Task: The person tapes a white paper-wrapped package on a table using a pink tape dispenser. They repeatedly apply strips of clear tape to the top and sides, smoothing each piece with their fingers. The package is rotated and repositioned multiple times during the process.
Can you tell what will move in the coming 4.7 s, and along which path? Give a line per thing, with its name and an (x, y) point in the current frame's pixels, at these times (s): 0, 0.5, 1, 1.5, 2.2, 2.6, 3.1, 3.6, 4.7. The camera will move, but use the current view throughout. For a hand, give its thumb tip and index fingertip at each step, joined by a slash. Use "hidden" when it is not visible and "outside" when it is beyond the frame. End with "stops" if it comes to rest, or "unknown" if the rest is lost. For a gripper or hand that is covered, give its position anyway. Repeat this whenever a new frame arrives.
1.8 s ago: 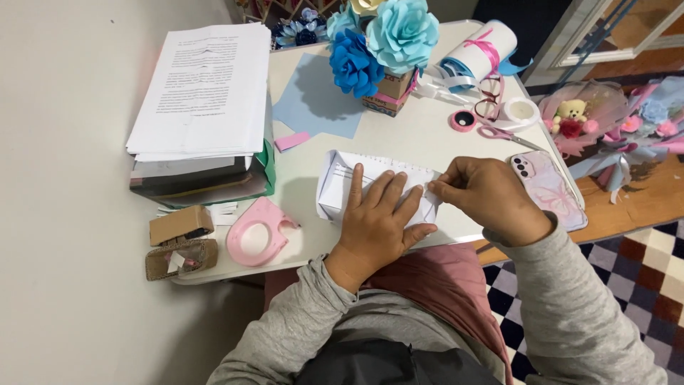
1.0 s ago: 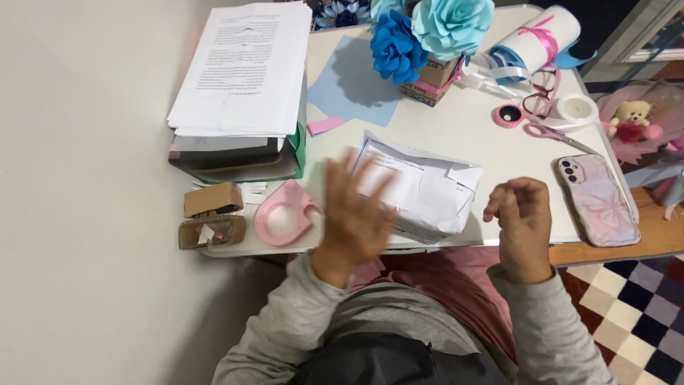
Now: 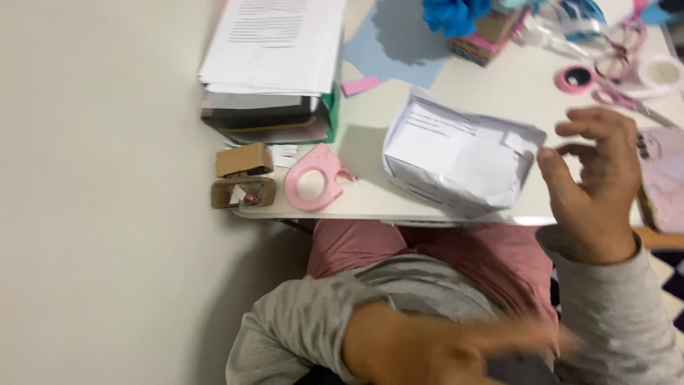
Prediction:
right hand: (545, 155)/(564, 138) (523, 169)/(562, 140) (539, 175)/(533, 149) (541, 189)/(570, 151) (553, 195)/(587, 168) (538, 187)/(566, 139) (528, 138)/(536, 127) (527, 144)/(532, 134) (491, 195)/(519, 124)

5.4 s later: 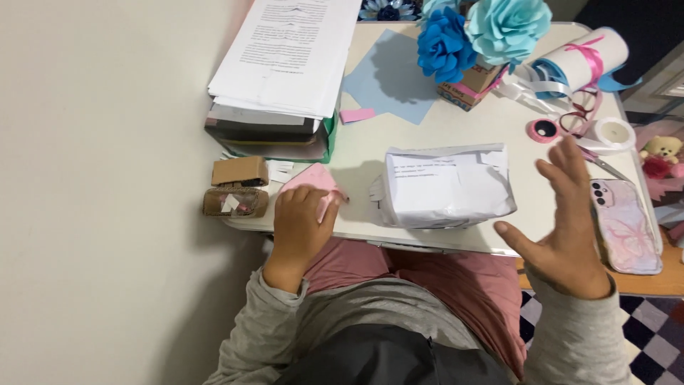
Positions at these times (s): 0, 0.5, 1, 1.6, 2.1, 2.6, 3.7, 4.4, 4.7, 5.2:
pink tape dispenser: (310, 195) (315, 199) (339, 220) (363, 248) (343, 213) (312, 188) (313, 193) stops
left hand: (336, 204)/(332, 199) (328, 234)/(322, 226) (354, 260)/(349, 243) (359, 289)/(362, 271) (352, 241)/(355, 248) (329, 212)/(320, 202) (391, 152)/(394, 121) (387, 154)/(398, 132) (386, 152)/(398, 132) (404, 153)/(411, 157)
right hand: (497, 221)/(538, 162) (410, 252)/(420, 234) (376, 236)/(386, 239) (431, 252)/(436, 260) (486, 216)/(498, 194) (483, 178)/(507, 147) (509, 159)/(514, 149) (490, 162)/(507, 178) (488, 162)/(504, 167) (492, 161)/(519, 167)

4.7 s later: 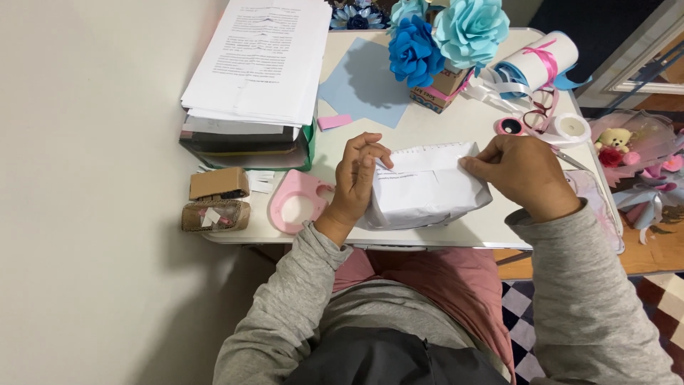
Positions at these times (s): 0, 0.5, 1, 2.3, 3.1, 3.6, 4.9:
pink tape dispenser: (298, 202) (298, 202) (298, 202) (301, 209) (324, 242) (367, 315) (289, 208)
left hand: (368, 158)/(377, 139) (385, 158)/(392, 162) (416, 155)/(400, 164) (318, 233)/(306, 222) (346, 289)/(332, 273) (330, 355)/(346, 331) (380, 164)/(379, 168)
right hand: (463, 163)/(478, 167) (466, 161)/(492, 166) (462, 157)/(503, 187) (414, 270)/(422, 263) (382, 263)/(388, 269) (423, 265)/(419, 266) (376, 235)/(395, 163)

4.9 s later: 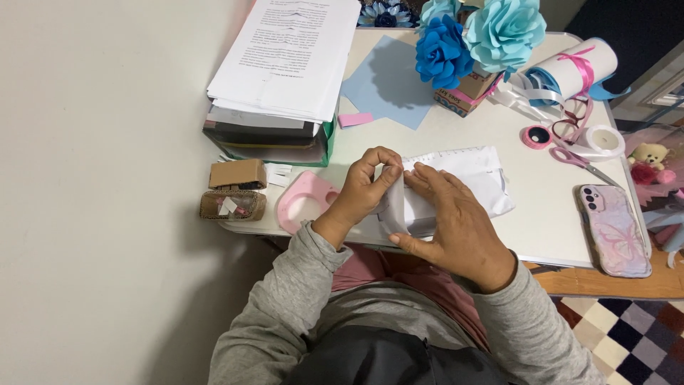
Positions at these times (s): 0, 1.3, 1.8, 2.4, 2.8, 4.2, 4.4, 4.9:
white paper-wrapped package: (447, 190) (431, 193) (426, 195) (424, 196) (432, 197) (420, 183) stops
left hand: (400, 167)/(399, 172) (394, 168)/(402, 146) (392, 166)/(401, 141) (390, 165)/(393, 132) (389, 165)/(394, 136) (387, 237)/(356, 194) (372, 231)/(366, 207) (385, 238)/(353, 199)
right hand: (391, 240)/(417, 168) (408, 184)/(409, 184) (407, 177)/(408, 172) (407, 180)/(406, 163) (425, 180)/(442, 145) (414, 239)/(435, 205) (387, 234)/(392, 194) (404, 236)/(423, 200)

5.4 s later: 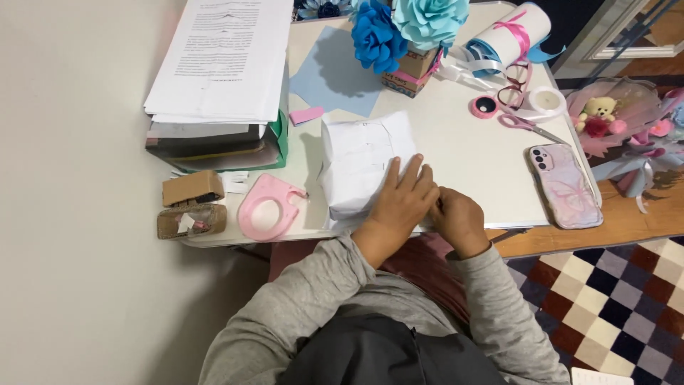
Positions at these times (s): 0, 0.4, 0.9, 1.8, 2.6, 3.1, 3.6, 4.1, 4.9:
pink tape dispenser: (269, 207) (269, 207) (269, 207) (269, 207) (269, 207) (269, 207) (269, 207) (295, 222) (328, 252)
left hand: (432, 185)/(433, 183) (419, 186)/(425, 186) (433, 182)/(429, 187) (337, 220)/(312, 194) (318, 200)/(294, 176) (367, 231)/(359, 201) (324, 213)/(316, 195) (322, 255)/(308, 244) (340, 291)/(335, 274)
right hand: (430, 203)/(436, 209) (430, 196)/(434, 207) (429, 200)/(423, 201) (419, 216)/(432, 197) (409, 222)/(424, 194) (394, 239)/(447, 179) (408, 229)/(469, 181) (373, 255)/(389, 229) (388, 264)/(396, 267)

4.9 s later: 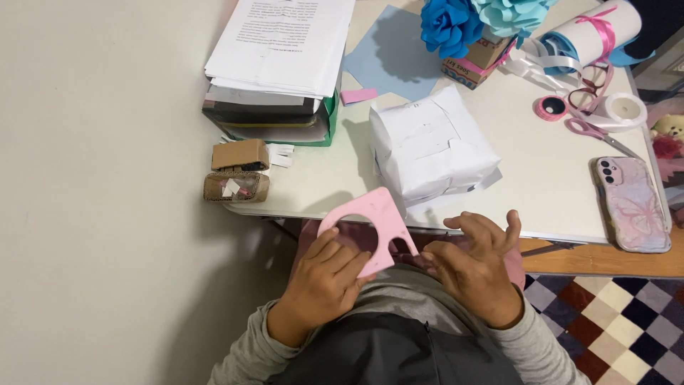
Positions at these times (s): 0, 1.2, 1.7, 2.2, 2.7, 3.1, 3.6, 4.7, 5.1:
white paper-wrapped package: (434, 149) (429, 141) (429, 142) (431, 141) (431, 141) (425, 145) (421, 146) stops
pink tape dispenser: (366, 231) (315, 182) stops
left hand: (373, 272)/(369, 255) (411, 208)/(426, 180) (421, 197)/(425, 182) (420, 196)/(425, 182) (417, 197)/(423, 184) (397, 191)/(404, 182) (460, 171)/(481, 157) (459, 171)/(476, 155) (353, 200)/(349, 188)
right hand: (423, 253)/(431, 257) (413, 204)/(432, 196) (429, 211)/(430, 207) (419, 204)/(422, 201) (422, 200)/(445, 195) (470, 192)/(494, 188) (458, 198)/(466, 201) (457, 191)/(458, 194) (474, 201)/(473, 200)

